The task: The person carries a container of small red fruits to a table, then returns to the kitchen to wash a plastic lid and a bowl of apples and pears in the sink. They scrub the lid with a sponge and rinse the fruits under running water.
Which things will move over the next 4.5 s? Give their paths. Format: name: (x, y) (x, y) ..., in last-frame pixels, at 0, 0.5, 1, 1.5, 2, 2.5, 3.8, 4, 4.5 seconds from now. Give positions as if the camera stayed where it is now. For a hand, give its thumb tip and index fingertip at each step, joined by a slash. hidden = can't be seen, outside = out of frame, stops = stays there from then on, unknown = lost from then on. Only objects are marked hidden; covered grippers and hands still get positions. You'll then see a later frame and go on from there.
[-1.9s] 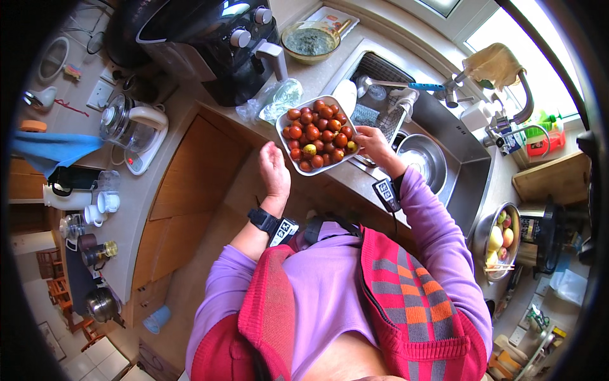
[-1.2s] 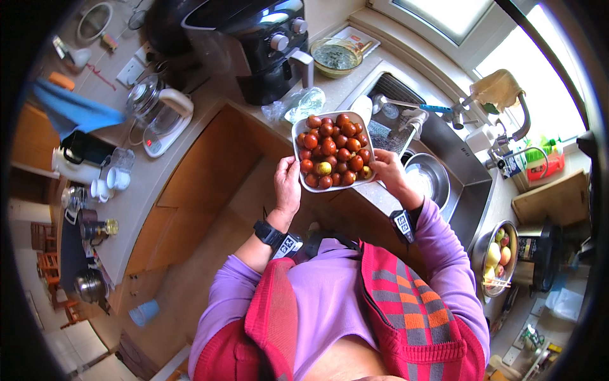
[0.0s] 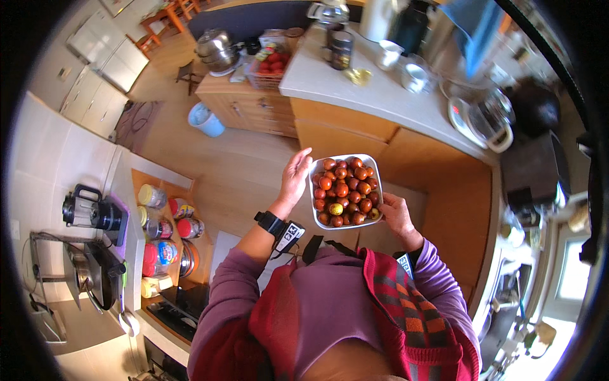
white square container of small red fruits: (346, 191) (245, 127) (176, 106) (161, 83) (150, 71) (160, 47) outside outside outside
left hand: (308, 159)/(310, 150) (196, 162)/(200, 163) (153, 149)/(156, 151) (143, 107)/(145, 108) (119, 134)/(119, 135) (131, 76)/(132, 77) (204, 12)/(205, 12) (216, 8)/(215, 8) outside
right hand: (379, 207)/(371, 197) (268, 122)/(260, 121) (188, 98)/(185, 99) (169, 77)/(168, 77) (156, 70)/(156, 70) (160, 48)/(160, 48) outside outside outside

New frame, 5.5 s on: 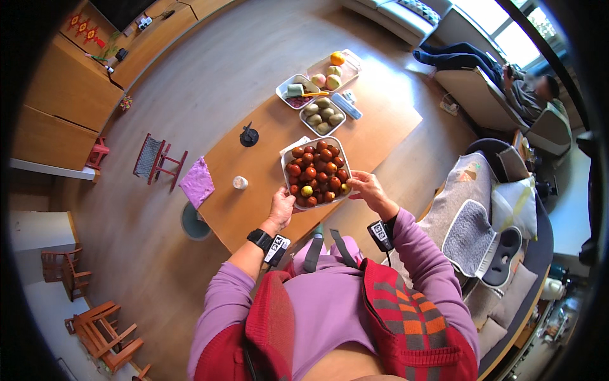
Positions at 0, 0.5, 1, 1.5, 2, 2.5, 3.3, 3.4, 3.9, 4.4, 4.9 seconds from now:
white square container of small red fruits: (317, 172) (283, 142) (272, 136) (270, 131) (274, 121) stops
large pink peach: (333, 82) (333, 82) (333, 82) (333, 82) (334, 87) (339, 76) (350, 82) (347, 88) (347, 97) (335, 113) (327, 114)
yellow-green peach with pink blush: (334, 71) (334, 71) (334, 71) (334, 71) (335, 74) (342, 66) (334, 89) (332, 94) (306, 127) (317, 124) (319, 134)
left hand: (294, 197)/(297, 182) (278, 165)/(272, 155) (267, 158)/(261, 152) (264, 150)/(257, 148) (282, 153)/(272, 148) (295, 136)/(287, 133) (342, 105)/(319, 95) (345, 113)/(322, 98) (312, 132)/(297, 136) (317, 129)/(310, 130) (319, 138)/(306, 137)
right hand: (349, 180)/(344, 175) (371, 136)/(367, 139) (373, 106)/(371, 109) (356, 86)/(359, 86) (339, 96)/(331, 85) (341, 90)/(341, 74) (364, 80)/(338, 89) (359, 84)/(336, 96) (354, 94)/(344, 103) (338, 124)/(337, 108) (335, 107)/(334, 92)

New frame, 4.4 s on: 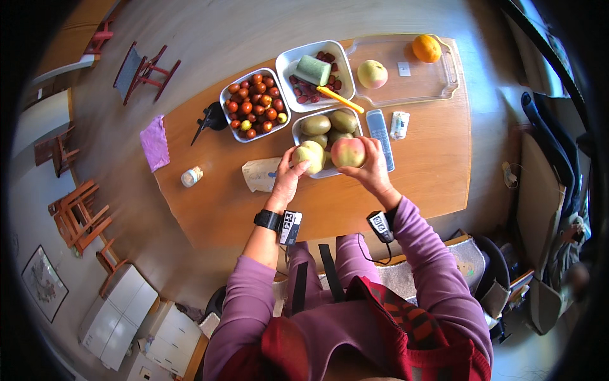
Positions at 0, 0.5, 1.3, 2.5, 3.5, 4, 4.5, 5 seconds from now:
large pink peach: (348, 152) (335, 145) (336, 147) (330, 144) (305, 139) (309, 134) (304, 137) (310, 147)
pale yellow peach with pink blush: (372, 74) (372, 74) (376, 129) (364, 150) (333, 145) stops
orange: (426, 49) (426, 49) (426, 49) (426, 49) (426, 49) (423, 47) (392, 170) (325, 191)
left hand: (306, 162)/(301, 146) (308, 166)/(295, 147) (336, 169)/(340, 134) (332, 160)/(325, 130) (302, 152)/(294, 129) (307, 155)/(293, 123) (308, 150)/(289, 120) (316, 162)/(298, 130)
right hand: (342, 171)/(360, 139) (357, 137)/(373, 109) (372, 143)/(382, 120) (363, 169)/(368, 136) (407, 100)/(420, 88) (410, 52)/(434, 40) (383, 191)/(394, 157) (329, 200)/(315, 187)

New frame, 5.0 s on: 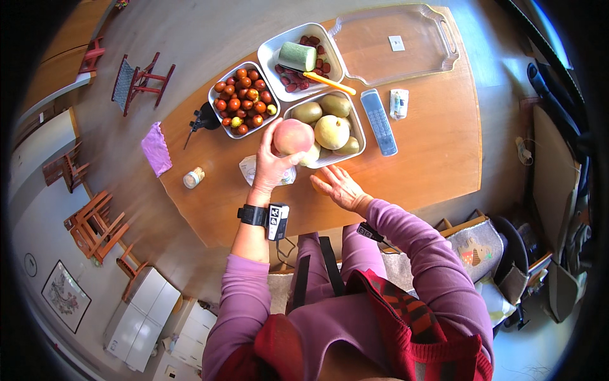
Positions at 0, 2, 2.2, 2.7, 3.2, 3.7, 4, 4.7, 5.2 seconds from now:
large pink peach: (293, 138) hidden (231, 282) hidden hidden hidden hidden hidden hidden
clear plastic tray with gold rim: (394, 44) (248, 244) (214, 275) (170, 321) (175, 331) (181, 342) (193, 346) (218, 353) (245, 363)
left hand: (305, 153)/(283, 120) (221, 301)/(221, 263) (217, 314)/(209, 293) (196, 332)/(194, 328) (191, 337)/(194, 335) (192, 345)/(195, 343) (199, 348)/(202, 347) (245, 375)/(249, 374) (231, 372)/(232, 370)
right hand: (330, 191)/(313, 178) (303, 257)/(301, 251) (240, 287)/(241, 281) (155, 303)/(158, 298) (134, 305)/(136, 303) (143, 321)/(143, 319) (165, 334)/(167, 332) (208, 348)/(209, 346) (236, 359)/(236, 358)

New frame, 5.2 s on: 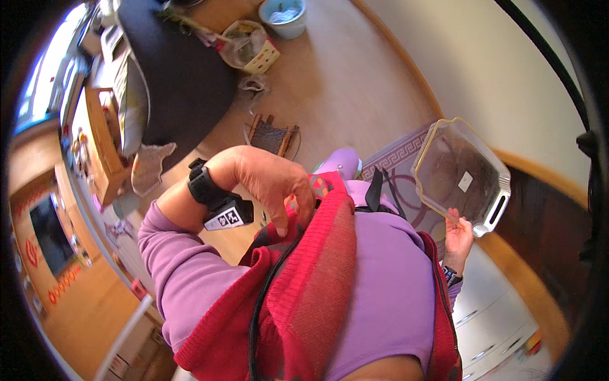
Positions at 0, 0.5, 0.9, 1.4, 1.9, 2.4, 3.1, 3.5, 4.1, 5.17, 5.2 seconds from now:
clear plastic tray with gold rim: (462, 177) (449, 50) outside outside hidden hidden hidden hidden hidden hidden hidden
left hand: (284, 240)/(306, 229) (290, 32)/(295, 34) outside unknown
right hand: (463, 220)/(462, 217) (478, 80)/(477, 80) (456, 7)/(454, 7) outside unknown

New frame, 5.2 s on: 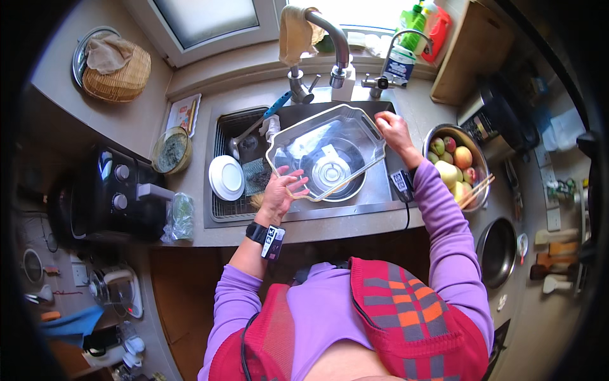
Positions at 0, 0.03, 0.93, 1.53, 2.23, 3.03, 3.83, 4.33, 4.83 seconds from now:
clear plastic tray with gold rim: (326, 152) (328, 152) (341, 145) (341, 147) (336, 150) (344, 154) (337, 152) (343, 150) (352, 148)
green mesh scouring pad: (255, 176) (255, 176) (255, 176) (255, 176) (255, 176) (229, 157) (315, 93) (348, 112) (341, 141)
left hand: (293, 179)/(288, 167) (295, 179)/(289, 167) (319, 170)/(312, 160) (321, 171)/(313, 161) (320, 172)/(322, 170) (325, 174)/(325, 167) (317, 174)/(309, 164) (322, 172)/(314, 161) (326, 172)/(319, 157)
right hand: (376, 121)/(376, 121) (373, 113)/(371, 109) (327, 89)/(318, 78) (335, 96)/(330, 86) (262, 163)/(261, 162) (234, 149)/(231, 136) (324, 92)/(317, 86) (355, 112)/(352, 106) (342, 154)/(333, 142)

